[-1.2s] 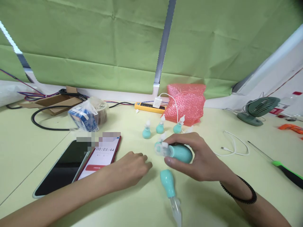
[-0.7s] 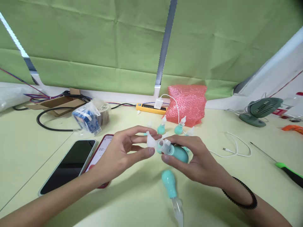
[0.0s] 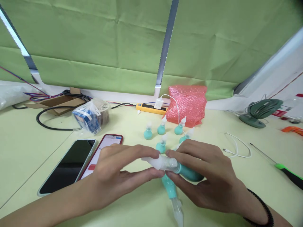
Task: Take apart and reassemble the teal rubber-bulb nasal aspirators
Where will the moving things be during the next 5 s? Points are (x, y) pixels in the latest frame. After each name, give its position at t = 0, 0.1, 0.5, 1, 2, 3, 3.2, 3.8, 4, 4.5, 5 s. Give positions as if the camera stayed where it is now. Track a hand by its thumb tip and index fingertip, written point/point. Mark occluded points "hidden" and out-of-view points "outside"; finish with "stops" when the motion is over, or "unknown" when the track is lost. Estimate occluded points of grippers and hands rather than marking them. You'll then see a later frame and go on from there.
teal bulb nasal aspirator: (184, 170) (183, 170) (194, 171) (192, 174) (177, 156) (179, 159) (184, 164) (189, 192) (190, 202) (176, 183) (192, 140)
white silicone nozzle tip: (154, 163) (156, 168) (155, 171) (154, 169) (153, 155) (148, 157) (148, 157) (160, 185) (159, 191) (155, 176) (190, 119)
left hand: (159, 173)/(160, 158) (156, 177)/(160, 164) (150, 180)/(161, 166) (155, 182)/(160, 163) (144, 154)/(150, 146) (139, 175)/(147, 175) (151, 161)/(156, 152) (159, 196)/(170, 187) (151, 200)/(168, 202) (152, 181)/(159, 186) (172, 208)/(192, 206)
right hand: (173, 170)/(167, 160) (173, 171)/(167, 158) (188, 168)/(177, 170) (191, 172)/(175, 168) (176, 156)/(166, 152) (170, 157)/(162, 151) (172, 163)/(164, 157) (181, 192)/(171, 172) (181, 193)/(172, 177) (168, 184)/(161, 175) (188, 136)/(191, 132)

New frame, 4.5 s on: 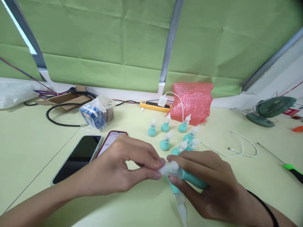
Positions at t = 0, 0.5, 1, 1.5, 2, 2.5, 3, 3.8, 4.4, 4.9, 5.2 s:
teal bulb nasal aspirator: (187, 176) (204, 134) (184, 130) (176, 131) (179, 137) stops
teal bulb nasal aspirator: (178, 194) (178, 194) (160, 163) (150, 139) (152, 138) (149, 137) stops
teal bulb nasal aspirator: (189, 137) (189, 137) (189, 137) (189, 137) (189, 137) (194, 129) (163, 182) (156, 189) (145, 177) (152, 172) (150, 158)
white silicone nozzle tip: (163, 170) (198, 116) (191, 118) (183, 124) hidden hidden hidden hidden hidden hidden hidden
white silicone nozzle tip: (196, 130) hidden hidden hidden (196, 130) (203, 122) (185, 174) (185, 170) (169, 151) hidden hidden
clear plastic aspirator chamber: hidden hidden hidden hidden hidden hidden (172, 180) (174, 186) (159, 149) (162, 145) (162, 145)
left hand: (161, 174)/(168, 179) (178, 201)/(198, 200) (162, 161)/(174, 148) (151, 134)/(153, 130) (150, 135)/(153, 123) (162, 166)/(166, 161) (182, 200)/(180, 178) (178, 205)/(180, 191) (159, 155)/(165, 165) (165, 151)/(169, 154) (167, 150)/(166, 157)
right hand: (175, 178)/(169, 169) (196, 132)/(198, 129) (185, 125)/(186, 123) (180, 126)/(181, 123) (190, 136)/(184, 126) (199, 127)/(196, 125) (176, 183)/(182, 176) (171, 151)/(185, 183) (163, 156)/(163, 153) (161, 153)/(158, 161) (167, 140)/(163, 143)

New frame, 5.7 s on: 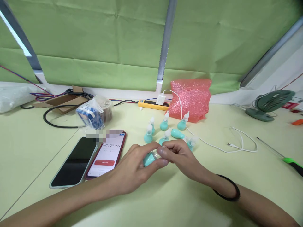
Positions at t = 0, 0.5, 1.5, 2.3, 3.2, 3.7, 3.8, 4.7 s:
teal bulb nasal aspirator: (149, 160) (152, 159) (149, 156) (135, 150) stops
clear plastic aspirator chamber: (158, 154) (162, 154) (190, 133) (158, 143) (167, 155) (165, 155) (166, 157) (166, 160)
left hand: (169, 159)/(162, 163) (171, 161)/(162, 167) (159, 159)/(160, 150) (149, 147)/(154, 134) (153, 163)/(166, 165) (156, 165)/(164, 169) (157, 168)/(162, 172) (158, 169)/(168, 168)
right hand: (157, 149)/(172, 162) (159, 147)/(174, 160) (191, 125)/(205, 142) (162, 144)/(154, 149) (167, 161)/(155, 166) (167, 162)/(157, 170) (166, 165)/(157, 174) (172, 169)/(166, 182)

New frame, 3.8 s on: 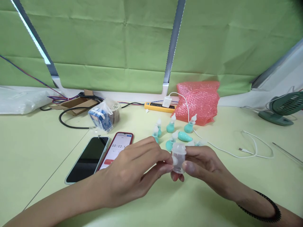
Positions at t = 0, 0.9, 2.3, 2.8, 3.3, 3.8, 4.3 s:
clear plastic aspirator chamber: (178, 158) (179, 161) (178, 161) (179, 167) (179, 167) (181, 151) (180, 157)
left hand: (170, 168)/(175, 172) (171, 169)/(182, 168) (162, 173)/(178, 168) (169, 199)/(193, 192) (167, 182)/(172, 183) (163, 170)/(168, 179) (171, 164)/(174, 158)
right hand: (179, 165)/(170, 173) (185, 169)/(179, 182) (181, 167)/(180, 180) (182, 174)/(189, 190) (182, 176)/(188, 192) (185, 159)/(185, 173) (183, 162)/(178, 175)

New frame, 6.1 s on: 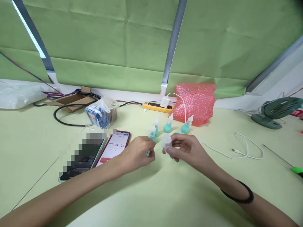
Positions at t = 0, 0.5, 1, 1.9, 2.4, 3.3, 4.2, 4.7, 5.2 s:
teal bulb nasal aspirator: hidden (180, 152) (180, 152) (169, 176) (170, 177) (167, 180) (170, 175) (170, 177) (170, 177)
clear plastic aspirator chamber: (167, 143) (156, 165) (160, 159) stops
white silicone nozzle tip: hidden (187, 145) (187, 145) (157, 175) (158, 175) (152, 180) (152, 162) hidden hidden
clear plastic aspirator chamber: hidden hidden hidden (165, 175) (165, 176) hidden (158, 168) (157, 171) (157, 172)
left hand: (150, 150)/(151, 155) (146, 175)/(152, 172) (151, 181)/(155, 177) (157, 177)/(150, 185) (157, 171)/(153, 187) (160, 182)/(148, 190) (151, 171)/(151, 168) (151, 175)/(158, 173) (151, 172)/(155, 174)
right hand: (165, 151)/(168, 151) (161, 170)/(157, 160) (182, 159)/(179, 158) (169, 191)/(171, 195) (166, 191)/(162, 192) unknown

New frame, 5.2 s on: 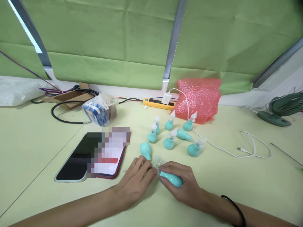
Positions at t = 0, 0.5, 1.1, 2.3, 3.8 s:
teal bulb nasal aspirator: (171, 180) (172, 181) (172, 180) (172, 183) (195, 188)
clear plastic aspirator chamber: (158, 173) (157, 174) (158, 175) (157, 177) (165, 207)
left hand: (151, 174)/(155, 176) (150, 168)/(153, 175) (152, 177)/(156, 175) (148, 171)/(154, 173) (164, 191)/(157, 208)
right hand: (163, 179)/(159, 173) (163, 179)/(160, 174) (163, 180)/(160, 175) (165, 186)/(161, 182) (189, 210)/(178, 195)

